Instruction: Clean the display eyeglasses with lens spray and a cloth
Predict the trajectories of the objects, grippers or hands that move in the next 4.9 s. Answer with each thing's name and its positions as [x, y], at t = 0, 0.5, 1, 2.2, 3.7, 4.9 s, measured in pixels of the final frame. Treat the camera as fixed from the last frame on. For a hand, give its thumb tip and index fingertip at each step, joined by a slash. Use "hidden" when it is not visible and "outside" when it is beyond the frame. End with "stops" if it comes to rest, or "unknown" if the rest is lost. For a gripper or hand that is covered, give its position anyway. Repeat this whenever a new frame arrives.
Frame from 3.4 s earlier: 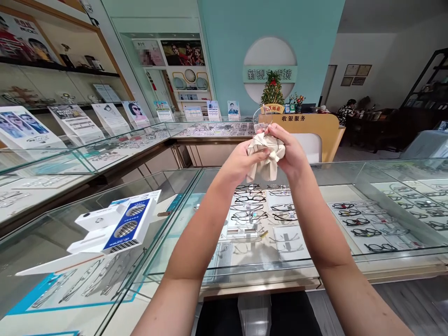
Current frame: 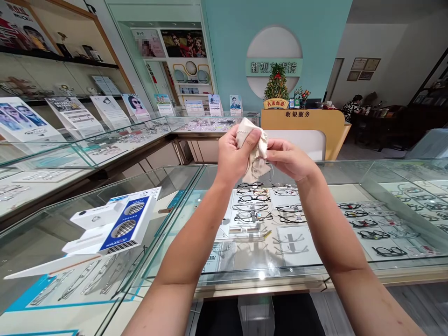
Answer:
silver thin-rimmed eyeglasses: [266, 149] [268, 148] [271, 140] [264, 144] [255, 111] [256, 112]
cream cleaning cloth: [253, 147] [256, 149] [246, 141] [241, 145] [210, 133] [209, 132]
left hand: [262, 128]/[255, 136] [263, 131]/[258, 135] [238, 118]/[240, 123] [270, 157]/[260, 126] [247, 131]/[223, 106] [250, 126]/[222, 104]
right hand: [259, 153]/[257, 154] [260, 149]/[258, 153] [271, 136]/[276, 143] [275, 142]/[279, 150] [278, 129]/[284, 107] [278, 130]/[284, 114]

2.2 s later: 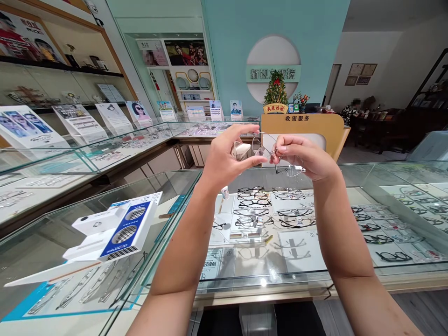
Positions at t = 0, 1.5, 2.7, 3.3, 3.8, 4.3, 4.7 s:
silver thin-rimmed eyeglasses: [265, 149] [255, 118] [256, 118] [259, 116] [262, 115] [259, 114] [257, 116]
cream cleaning cloth: [242, 150] [212, 139] [211, 138] [214, 139] [220, 140] stops
left hand: [270, 162]/[260, 131] [248, 137]/[225, 114] [250, 132]/[223, 112] [246, 131]/[224, 112] [250, 133]/[231, 115] [245, 132]/[220, 110] [247, 133]/[220, 110]
right hand: [275, 147]/[279, 155] [278, 135]/[283, 113] [278, 135]/[283, 120] [279, 131]/[287, 108] [281, 131]/[290, 105] [278, 132]/[285, 104] [298, 122]/[285, 107]

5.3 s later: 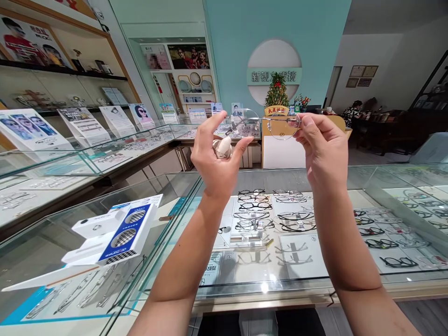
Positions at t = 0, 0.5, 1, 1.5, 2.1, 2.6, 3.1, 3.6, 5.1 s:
silver thin-rimmed eyeglasses: [263, 121] [268, 125] [266, 127] [265, 125] [266, 117] [274, 123] [293, 174] [287, 198] [287, 201]
cream cleaning cloth: [223, 147] [227, 148] [226, 152] [239, 160] [251, 177] [254, 184] [238, 183] [243, 191] [248, 193]
left hand: [250, 139]/[225, 114] [261, 140]/[233, 121] [263, 141]/[229, 120] [252, 134]/[234, 119] [248, 125]/[260, 137] [268, 132]/[275, 155] [250, 177]/[245, 186] [254, 186]/[247, 193] [258, 189]/[252, 196]
right hand: [305, 118]/[290, 116] [303, 115]/[298, 123] [293, 120]/[292, 129] [304, 117]/[296, 124] [279, 133]/[274, 126] [272, 142]/[274, 140] [293, 180]/[298, 180] [293, 201]/[292, 201] [297, 200]/[296, 201]

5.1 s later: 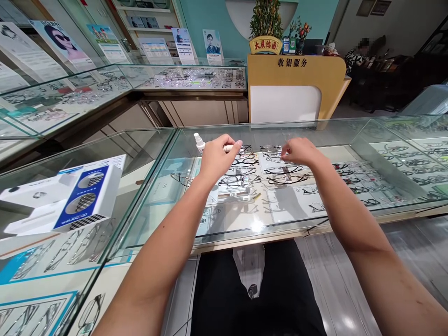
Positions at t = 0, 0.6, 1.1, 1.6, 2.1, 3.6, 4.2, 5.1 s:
dark round-rimmed eyeglasses: [270, 148] [270, 148] [270, 148] [273, 149] [260, 134] hidden [273, 126] hidden
cream cleaning cloth: [228, 147] [229, 148] [229, 149] [230, 148] [227, 147] [221, 139] [208, 133] [231, 146]
left hand: [240, 142]/[234, 152] [241, 143]/[234, 152] [242, 143]/[234, 153] [242, 144]/[235, 153] [243, 143]/[238, 152] [233, 137]/[236, 139] [222, 129]/[221, 125] [247, 145]/[244, 132]
right hand: [285, 156]/[284, 157] [287, 161]/[283, 162] [278, 145]/[285, 154] [282, 151]/[279, 152] [268, 140]/[267, 140] [262, 151]/[268, 152] [272, 137]/[278, 140] [290, 120]/[290, 124]

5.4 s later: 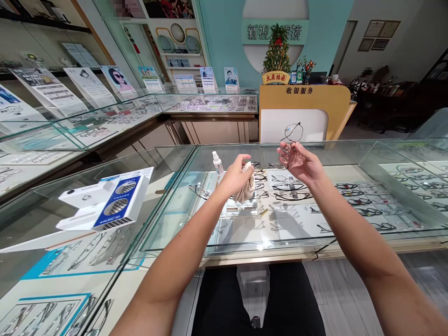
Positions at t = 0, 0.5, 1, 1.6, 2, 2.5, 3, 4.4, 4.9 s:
dark round-rimmed eyeglasses: [290, 143] [288, 145] [283, 149] [266, 162] [261, 165] [270, 157] [279, 153] stops
cream cleaning cloth: [245, 184] [246, 187] [246, 187] [246, 187] [246, 187] [246, 187] [246, 187] [249, 177] [264, 175]
small white spray bottle: [218, 163] [216, 160] [227, 146] [245, 160] [247, 162] [261, 171] [216, 153] [215, 163] [215, 163]
left hand: [251, 167]/[251, 159] [224, 160]/[208, 148] [232, 141]/[229, 140] [244, 149]/[249, 163] [255, 158]/[249, 165] [266, 169]/[257, 173] [221, 158]/[219, 156] [245, 159]/[248, 159] [260, 156]/[256, 155]
right hand: [294, 144]/[295, 148] [292, 147]/[293, 150] [285, 151]/[287, 155] [267, 167]/[269, 169] [265, 170]/[267, 172] [273, 160]/[274, 162] [281, 152]/[281, 156] stops

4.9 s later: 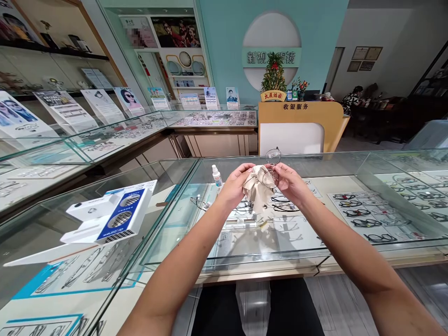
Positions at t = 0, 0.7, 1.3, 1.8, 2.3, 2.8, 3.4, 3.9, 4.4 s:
cream cleaning cloth: [258, 188] [255, 183] [260, 194] [264, 187] [264, 186] [260, 185] [267, 195] [266, 200] [277, 193]
left hand: [257, 169]/[253, 168] [256, 169]/[250, 169] [267, 180]/[257, 181] [267, 175]/[261, 175] [260, 171]/[253, 179] [255, 167]/[248, 175] [263, 175]/[259, 174] [271, 185]/[264, 190] [280, 188]/[273, 183]

